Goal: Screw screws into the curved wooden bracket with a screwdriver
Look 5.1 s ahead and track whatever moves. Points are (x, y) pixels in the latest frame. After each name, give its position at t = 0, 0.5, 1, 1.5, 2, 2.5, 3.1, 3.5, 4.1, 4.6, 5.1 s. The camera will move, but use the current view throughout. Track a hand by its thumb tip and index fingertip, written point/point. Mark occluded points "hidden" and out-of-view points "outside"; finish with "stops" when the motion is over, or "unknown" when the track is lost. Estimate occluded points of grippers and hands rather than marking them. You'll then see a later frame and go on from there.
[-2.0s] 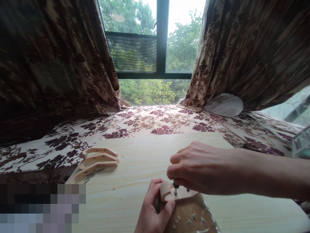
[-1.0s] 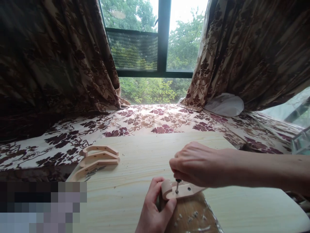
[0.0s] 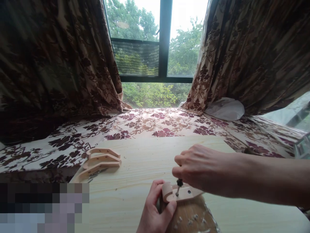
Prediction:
small black-handled screwdriver: (180, 183) (178, 184) (177, 186) (179, 189) (179, 183) (178, 184) (179, 184) (179, 184) (180, 180) (179, 183) (179, 186)
right hand: (185, 176)/(187, 180) (184, 179)/(189, 184) (184, 182)/(186, 188) (185, 186)/(186, 190) (180, 176)/(186, 178) (182, 180)/(187, 186) (186, 185)/(190, 191) (181, 178)/(186, 181) (183, 176)/(190, 180) (183, 183)/(190, 188) (185, 182)/(186, 186)

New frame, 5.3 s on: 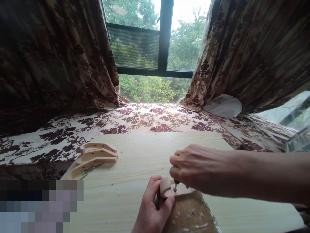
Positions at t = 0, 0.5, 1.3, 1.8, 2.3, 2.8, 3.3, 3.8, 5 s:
right hand: (184, 176)/(186, 182) (188, 176)/(188, 181) (187, 177)/(187, 184) (187, 179)/(189, 183) (185, 171)/(190, 177) (185, 176)/(189, 183) (190, 185)/(192, 191) (184, 178)/(188, 182) (184, 174)/(188, 179)

